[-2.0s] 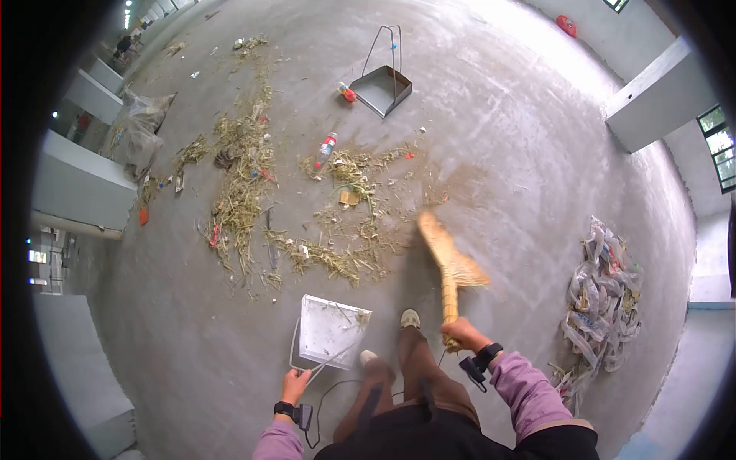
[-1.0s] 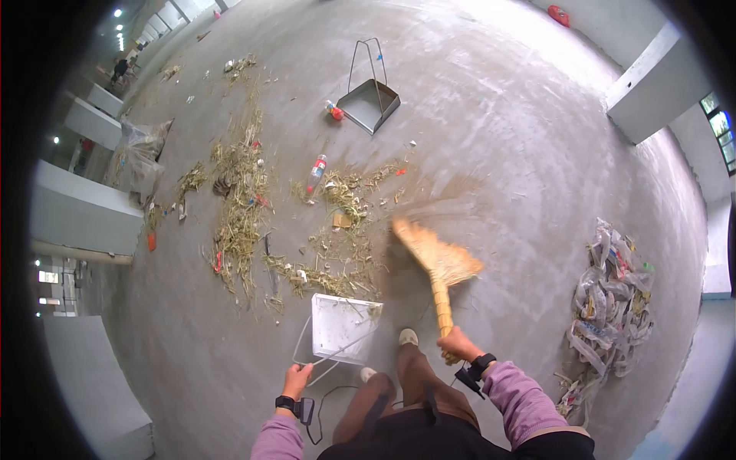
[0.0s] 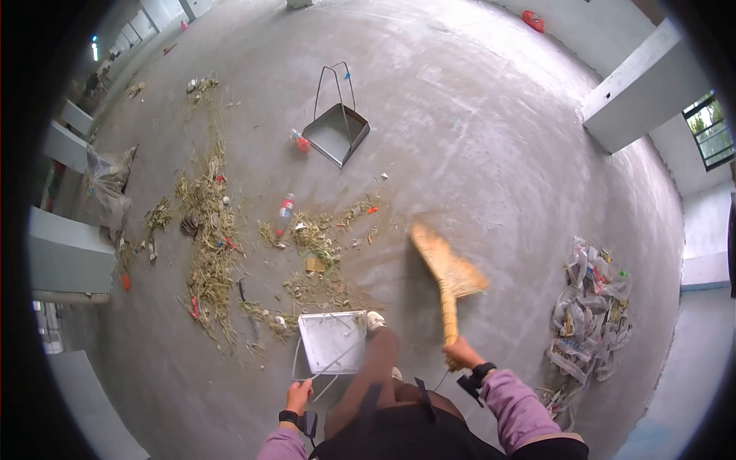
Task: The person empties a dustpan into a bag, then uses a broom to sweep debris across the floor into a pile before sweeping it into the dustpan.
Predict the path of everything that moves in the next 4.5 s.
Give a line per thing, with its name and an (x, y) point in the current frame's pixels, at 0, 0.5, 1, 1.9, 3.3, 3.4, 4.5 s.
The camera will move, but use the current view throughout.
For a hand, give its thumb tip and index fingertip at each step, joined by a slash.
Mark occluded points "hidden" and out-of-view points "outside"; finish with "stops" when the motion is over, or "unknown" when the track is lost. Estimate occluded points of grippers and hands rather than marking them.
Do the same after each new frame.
straw broom: (447, 279) (442, 239) (428, 236) (438, 146) (356, 250) (341, 256) (278, 249)
white dustpan with wire handle: (332, 342) (325, 304) (326, 292) (354, 270) (340, 335) (341, 342) (330, 360)
clear plastic bottle with red label: (285, 213) (285, 213) (285, 213) (285, 213) (285, 213) (285, 213) (267, 221)
pile of straw and litter: (316, 255) (316, 255) (315, 216) (324, 203) (292, 258) (287, 263) (271, 276)
left hand: (309, 380)/(310, 388) (306, 349)/(308, 356) (304, 335)/(304, 343) (335, 335)/(338, 344) (355, 380)/(361, 386) (352, 383)/(359, 389) (350, 391)/(356, 396)
right hand: (446, 348)/(448, 349) (458, 315)/(460, 314) (450, 307)/(453, 310) (439, 194)/(443, 197) (408, 292)/(414, 293) (402, 281)/(407, 284) (333, 249)/(335, 260)

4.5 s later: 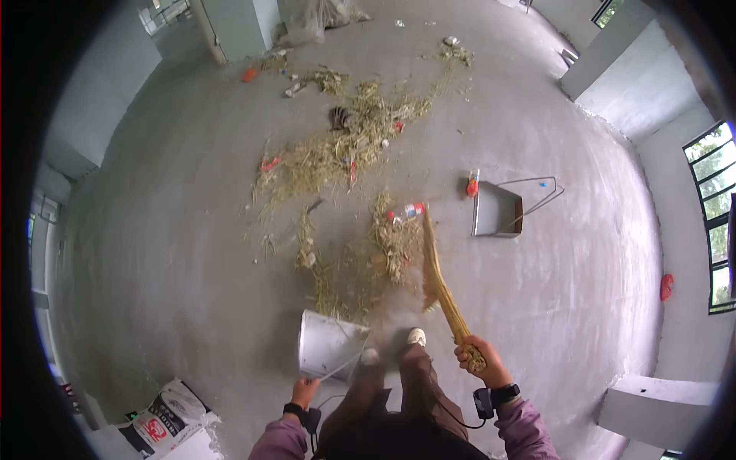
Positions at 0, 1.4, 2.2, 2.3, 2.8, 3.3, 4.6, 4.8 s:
straw broom: (438, 284) (511, 237) (524, 187) (524, 183) (509, 166) (503, 176) (444, 280) (423, 304)
white dustpan with wire handle: (330, 346) (377, 330) (381, 319) (387, 310) (411, 283) (405, 290) (426, 393) (435, 402)
clear plastic bottle with red label: (407, 212) (373, 192) stops
small bottle with orange-red wrapper: (473, 185) (473, 185) (473, 185) (473, 185) (498, 132) (389, 149) stops
left hand: (316, 380)/(314, 385) (352, 377)/(355, 382) (367, 367)/(369, 374) (371, 363)/(372, 369) (388, 344)/(390, 350) (398, 345)/(400, 352) (449, 423)/(454, 428) (466, 432)/(467, 432)
right hand: (472, 338)/(461, 340) (516, 289)/(516, 270) (530, 206)/(528, 207) (528, 197)/(527, 199) (532, 189)/(529, 191) (509, 206)/(504, 193) (503, 299)/(500, 298) (478, 307)/(477, 309)

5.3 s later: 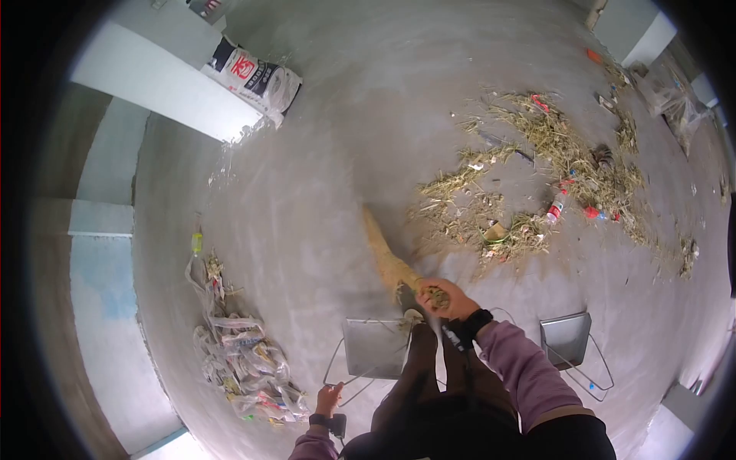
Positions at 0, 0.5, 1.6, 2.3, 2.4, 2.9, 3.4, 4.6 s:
straw broom: (391, 267) (449, 225) (415, 215) (325, 161) (338, 153) (382, 92) (284, 66) (305, 15)
white dustpan with wire handle: (375, 347) (362, 334) (345, 349) (331, 280) (327, 270) (306, 236) (291, 197) (283, 102)
pile of straw and litter: (483, 221) (474, 219) (457, 218) (518, 218) stops
brown cardboard scrap: (495, 232) (475, 232) hidden (463, 190) (463, 190) hidden hidden hidden
left hand: (341, 383)/(339, 394) (340, 376)/(339, 384) (325, 380)/(325, 391) (301, 331)/(299, 339) (293, 317)/(292, 328) (272, 277)/(275, 289) (263, 228)/(263, 239) (249, 117)/(245, 127)
right hand: (430, 303)/(426, 290) (486, 264)/(476, 273) (462, 244)/(453, 252) (359, 176)/(351, 183) (379, 166)/(370, 175) (393, 116)/(389, 123) (302, 71)/(299, 76) (315, 18)/(312, 20)

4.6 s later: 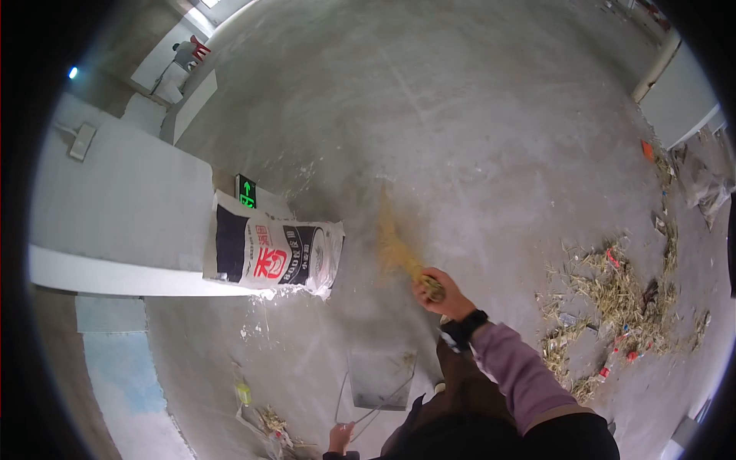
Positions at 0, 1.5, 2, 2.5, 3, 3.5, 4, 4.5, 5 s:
straw broom: (399, 251) (561, 235) (621, 280) (631, 214) (628, 206) (659, 178) (653, 149) (679, 236) (681, 253)
white dustpan with wire handle: (381, 378) (424, 311) (461, 274) (493, 234) (516, 196) (540, 178) (582, 167) (609, 167) (632, 171)
pile of straw and litter: (581, 339) (581, 339) (669, 302) (681, 276) (679, 243) (632, 300) (632, 300) (635, 307) (642, 320)
left hand: (353, 422)/(351, 431) (375, 322)/(365, 329) (405, 287)/(392, 295) (448, 232)/(437, 241) (485, 195)/(474, 203) (511, 169)/(499, 175) (562, 137)/(552, 142) (593, 131)/(587, 131) (619, 139)/(613, 135)
right hand: (427, 271)/(422, 278) (574, 275)/(564, 274) (630, 326)/(620, 319) (635, 254)/(627, 252) (645, 253)/(640, 249) (662, 205)/(657, 202) (659, 169)/(655, 166) (676, 264)/(673, 255) (673, 257)/(670, 252)

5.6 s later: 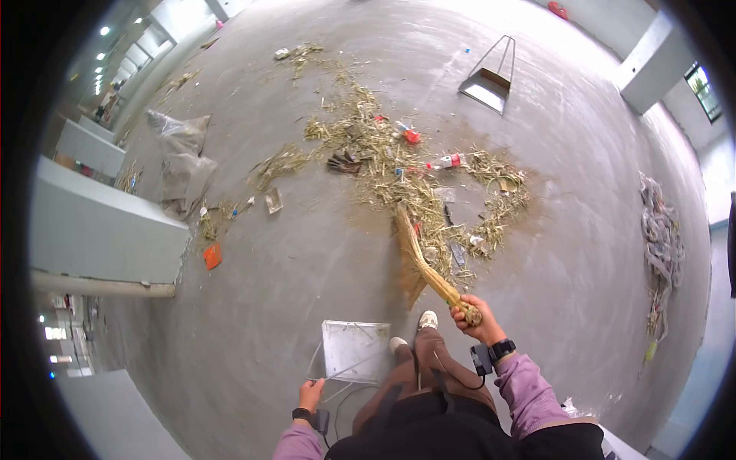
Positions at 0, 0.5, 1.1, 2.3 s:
straw broom: (421, 264) (470, 264) (524, 264) (431, 242)
white dustpan with wire handle: (355, 350) (371, 304) (394, 232) (375, 208)
left hand: (322, 380)/(321, 387) (338, 323)/(333, 334) (365, 247)/(355, 250) (362, 232)/(355, 234)
right hand: (464, 297)/(454, 303) (531, 337)/(523, 340) (516, 322)/(517, 318) (464, 321)/(471, 304)

